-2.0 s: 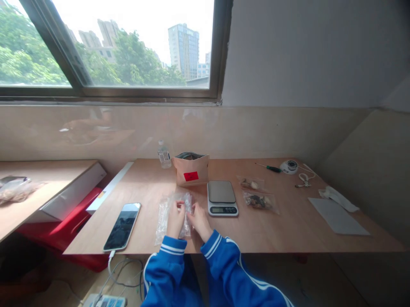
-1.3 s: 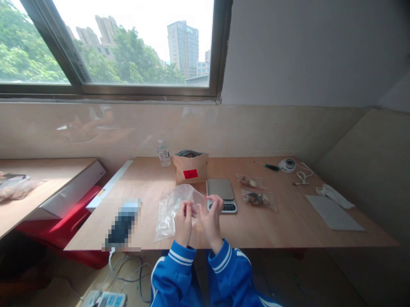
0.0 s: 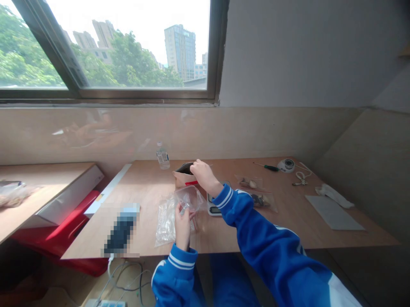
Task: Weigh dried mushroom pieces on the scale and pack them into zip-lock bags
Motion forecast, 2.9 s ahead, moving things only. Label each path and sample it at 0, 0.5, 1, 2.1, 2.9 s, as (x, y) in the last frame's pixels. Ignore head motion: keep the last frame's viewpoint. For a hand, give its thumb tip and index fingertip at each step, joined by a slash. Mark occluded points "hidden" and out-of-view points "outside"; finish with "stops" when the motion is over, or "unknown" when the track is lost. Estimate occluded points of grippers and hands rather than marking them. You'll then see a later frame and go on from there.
left hand: (188, 207)/(183, 200) (190, 207)/(185, 203) (191, 207)/(188, 203) (190, 206)/(187, 204) (185, 199)/(197, 196)
right hand: (194, 171)/(192, 173) (189, 189)/(188, 184) (185, 177)/(186, 177) (205, 182)/(201, 183) (204, 188)/(200, 192)

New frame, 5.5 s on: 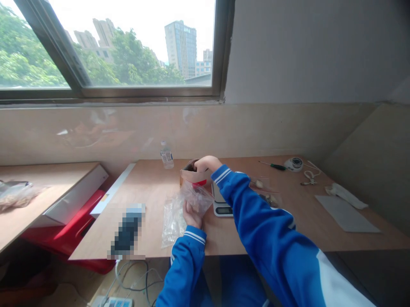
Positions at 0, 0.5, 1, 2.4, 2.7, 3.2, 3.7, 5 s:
long dark dried mushroom piece: hidden hidden hidden (195, 168) (198, 164) (212, 160) (207, 187) (202, 206)

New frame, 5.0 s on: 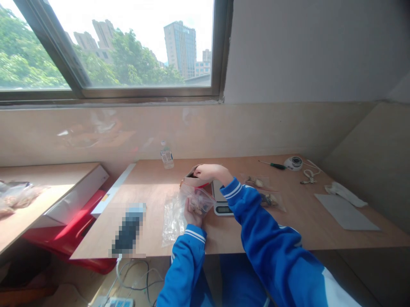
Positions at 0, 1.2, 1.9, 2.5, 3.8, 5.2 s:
clear zip-lock bag: (198, 200) (213, 194) (215, 195) (216, 196) (188, 207) (185, 210)
kraft paper pouch with red label: (194, 181) (197, 172) stops
long dark dried mushroom piece: (202, 205) (213, 196) (212, 201) (211, 205) (234, 201) (228, 188)
small tan dried mushroom piece: hidden hidden hidden (211, 197) (226, 196) (208, 212)
left hand: (189, 198)/(194, 191) (205, 182)/(210, 179) (211, 185)/(207, 178) (207, 196)/(208, 198) (185, 207)/(184, 197) (208, 201)/(206, 204)
right hand: (197, 177)/(194, 180) (209, 201)/(208, 191) unknown

